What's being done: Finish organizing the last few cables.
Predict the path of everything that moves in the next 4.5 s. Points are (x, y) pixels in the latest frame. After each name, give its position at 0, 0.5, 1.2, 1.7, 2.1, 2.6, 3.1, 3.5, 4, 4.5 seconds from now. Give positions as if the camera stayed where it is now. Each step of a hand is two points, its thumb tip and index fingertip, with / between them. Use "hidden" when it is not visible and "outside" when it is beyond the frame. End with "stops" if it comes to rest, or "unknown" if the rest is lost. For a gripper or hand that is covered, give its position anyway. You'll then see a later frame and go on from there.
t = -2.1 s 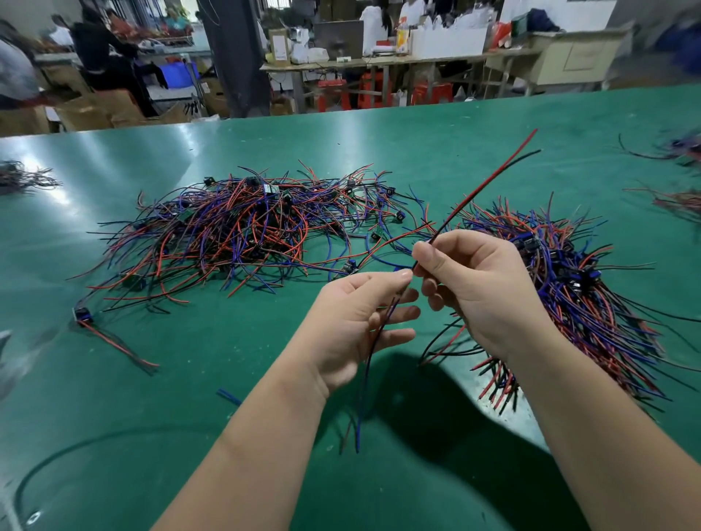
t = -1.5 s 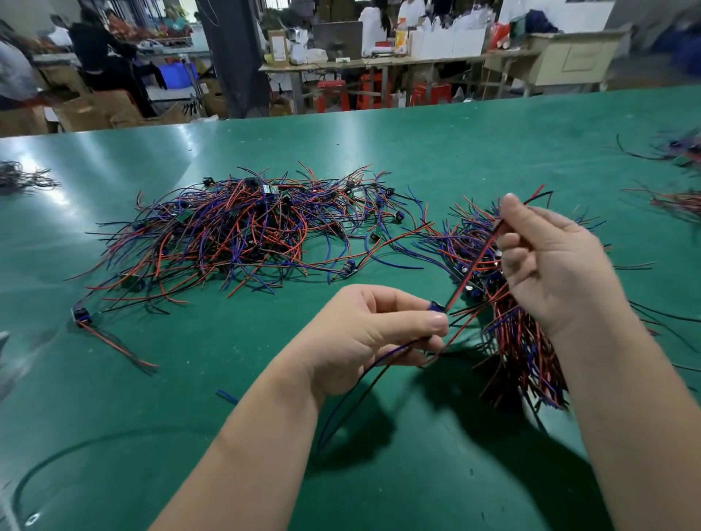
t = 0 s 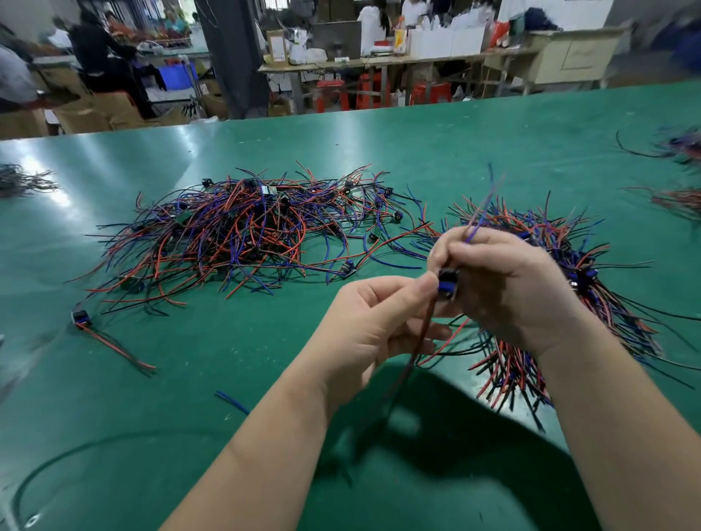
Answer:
small circuit module with colored wires: (447, 285) (435, 314) (390, 280) (415, 263) (513, 233) hidden hidden hidden hidden hidden
small circuit module with colored wires: (348, 267) (348, 267) (348, 267) (348, 267) (348, 267) (357, 285) (396, 244) (420, 273) (423, 291) (405, 345)
left hand: (447, 283)/(457, 304) (444, 326)/(432, 339) (401, 283)/(396, 297) (434, 300)/(424, 265) (393, 295)/(360, 256) (350, 288)/(359, 282) (379, 252)/(386, 243) (418, 302)/(425, 304) (431, 306)/(423, 317) (422, 367)/(408, 351)
right hand: (448, 250)/(438, 260) (418, 262)/(411, 285) (490, 199)/(494, 177) (414, 259)/(413, 255) (520, 199)/(533, 184) (459, 238)/(447, 232) (424, 241)/(405, 235) (421, 242)/(430, 253) (410, 260)/(422, 269) (525, 192)/(485, 214)

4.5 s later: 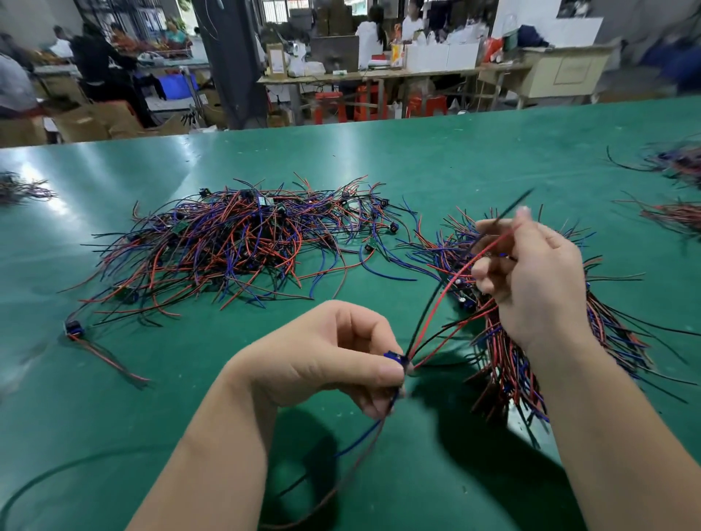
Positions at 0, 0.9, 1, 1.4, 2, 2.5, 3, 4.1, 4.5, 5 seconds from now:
small circuit module with colored wires: (396, 362) (442, 269) (442, 275) (419, 301) (384, 322) (412, 280) hidden hidden hidden hidden
small circuit module with colored wires: hidden hidden hidden hidden hidden hidden hidden (425, 300) (393, 248) (341, 266)
left hand: (414, 383)/(401, 366) (423, 296)/(425, 272) (411, 286)/(419, 274) (420, 317)/(408, 313) (395, 330)/(385, 336) (407, 296)/(410, 295) (319, 298)/(298, 287) (458, 344)/(474, 344) (381, 264)/(410, 280) (338, 249)/(351, 257)
right hand: (516, 207)/(478, 228) (448, 236)/(439, 239) (446, 238)/(436, 242) (398, 282)/(402, 264) (583, 199)/(556, 195) (409, 263)/(413, 262) (519, 220)/(526, 199) (416, 263)/(402, 258) (416, 284)/(392, 268) (437, 312)/(388, 310)

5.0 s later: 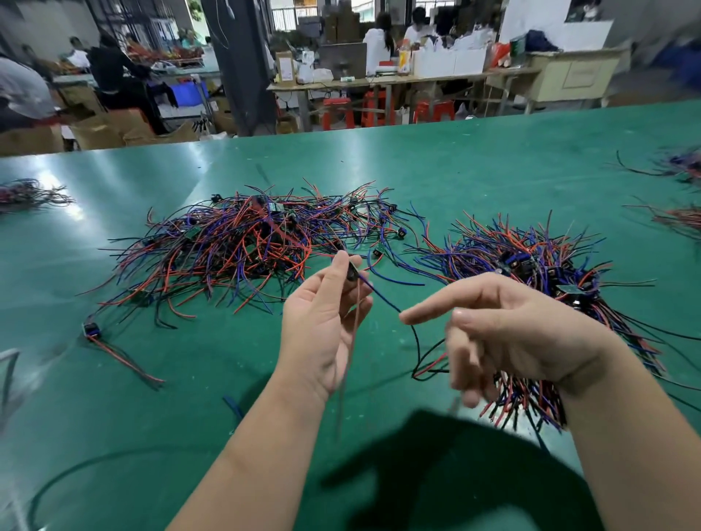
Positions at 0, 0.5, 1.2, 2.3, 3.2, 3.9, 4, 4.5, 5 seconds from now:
small circuit module with colored wires: (352, 272) (410, 314) (426, 322) (394, 272) (417, 296) (467, 338) (450, 329) (445, 264) (514, 259)
left hand: (349, 255)/(361, 262) (413, 290)/(415, 323) (435, 329)/(428, 332) (394, 282)/(390, 273) (434, 298)/(405, 302) (467, 340)/(444, 341) (452, 331)/(431, 332) (416, 317)/(411, 280) (303, 308)/(306, 293)
right hand: (447, 317)/(398, 315) (410, 300)/(400, 306) (453, 263)/(442, 267) (396, 312)/(385, 294) (431, 270)/(410, 261) (546, 211)/(544, 227) (567, 211)/(534, 223) (444, 250)/(448, 234) (478, 246)/(481, 220)

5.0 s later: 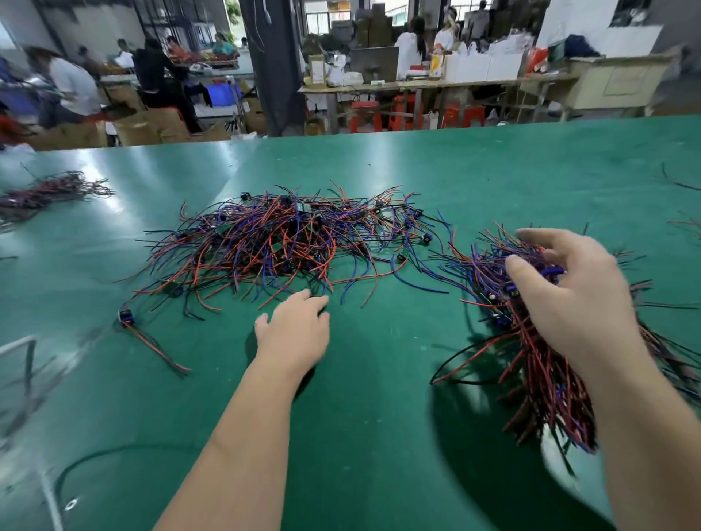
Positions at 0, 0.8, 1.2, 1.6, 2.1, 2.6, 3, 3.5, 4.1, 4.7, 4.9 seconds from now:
small circuit module with colored wires: hidden (443, 317) (441, 309) (382, 270) (417, 303) (437, 312) (445, 330) (446, 314) (453, 326) (443, 319) (402, 265)
left hand: (324, 308)/(327, 294) (450, 333)/(457, 324) (403, 277)/(423, 309) (370, 262)/(398, 258) (426, 293)/(422, 302) (447, 321)/(437, 322) (465, 347)/(451, 341) (459, 332)/(443, 315) (449, 319)/(475, 335) (439, 309)/(468, 320) (392, 268)/(401, 267)
right hand: (507, 256)/(512, 230) (443, 270)/(414, 284) (460, 277)/(453, 260) (421, 325)/(411, 312) (429, 283)/(417, 287) (430, 297)/(425, 302) (505, 243)/(508, 247) (493, 251)/(486, 258) (456, 301)/(449, 291) (583, 228)/(572, 224) (462, 293)/(460, 285)

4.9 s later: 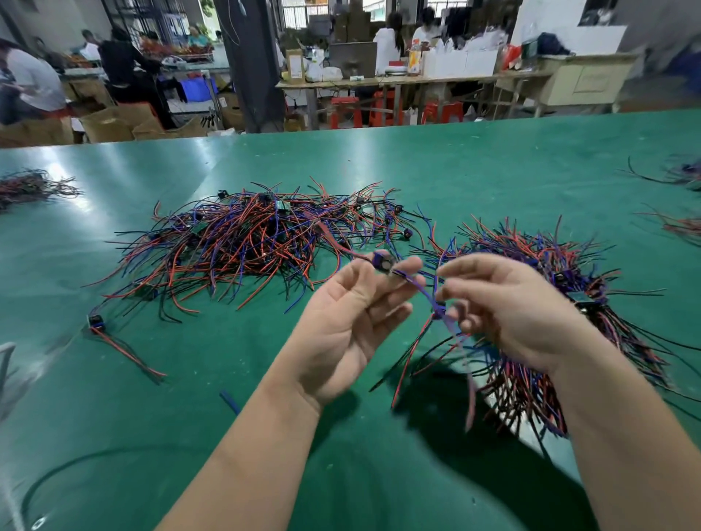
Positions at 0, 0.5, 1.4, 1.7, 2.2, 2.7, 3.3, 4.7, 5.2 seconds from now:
small circuit module with colored wires: (382, 262) (395, 267) (426, 327) (445, 369) (402, 288) (480, 245) hidden hidden hidden
small circuit module with colored wires: hidden hidden hidden hidden hidden hidden (301, 273) (399, 274) (406, 284)
left hand: (373, 265)/(381, 263) (412, 282)/(391, 276) (449, 335)/(434, 347) (461, 385)/(436, 387) (411, 297)/(416, 300) (372, 301)/(375, 274) (299, 280)/(302, 267) (384, 274)/(397, 263) (397, 301)/(403, 301)
right hand: (442, 287)/(440, 279) (410, 269)/(367, 319) (432, 275)/(445, 284) (519, 220)/(508, 240) (428, 272)/(425, 266) (470, 242)/(467, 221) (504, 246)/(493, 231) (419, 271)/(401, 287) (418, 286)/(409, 277)

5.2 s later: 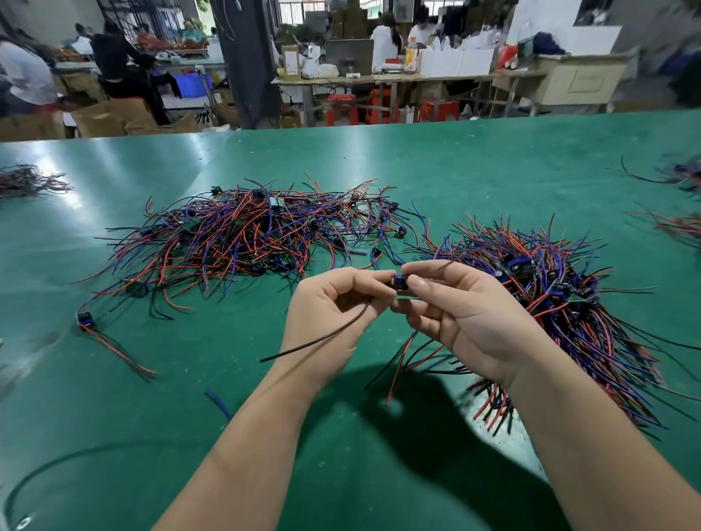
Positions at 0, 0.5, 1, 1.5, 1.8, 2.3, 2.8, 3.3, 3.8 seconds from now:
small circuit module with colored wires: (400, 281) (362, 258) (399, 205) (400, 227) stops
small circuit module with colored wires: hidden hidden hidden hidden (314, 259) (304, 279) (353, 248) (349, 252) (313, 234)
left hand: (390, 297)/(396, 297) (350, 276)/(345, 268) (298, 280)/(299, 262) (275, 279)/(278, 265) (276, 279)/(280, 265) (276, 280)/(281, 266) (291, 274)/(296, 264) (319, 245)/(352, 251) (319, 238)/(325, 227)
right hand: (411, 283)/(401, 274) (435, 209)/(420, 209) (402, 211)/(384, 163) (291, 281)/(274, 261) (298, 285)/(291, 287) (300, 313)/(298, 317) (419, 232)/(421, 220) (401, 281)/(391, 271) (357, 357)/(339, 361)

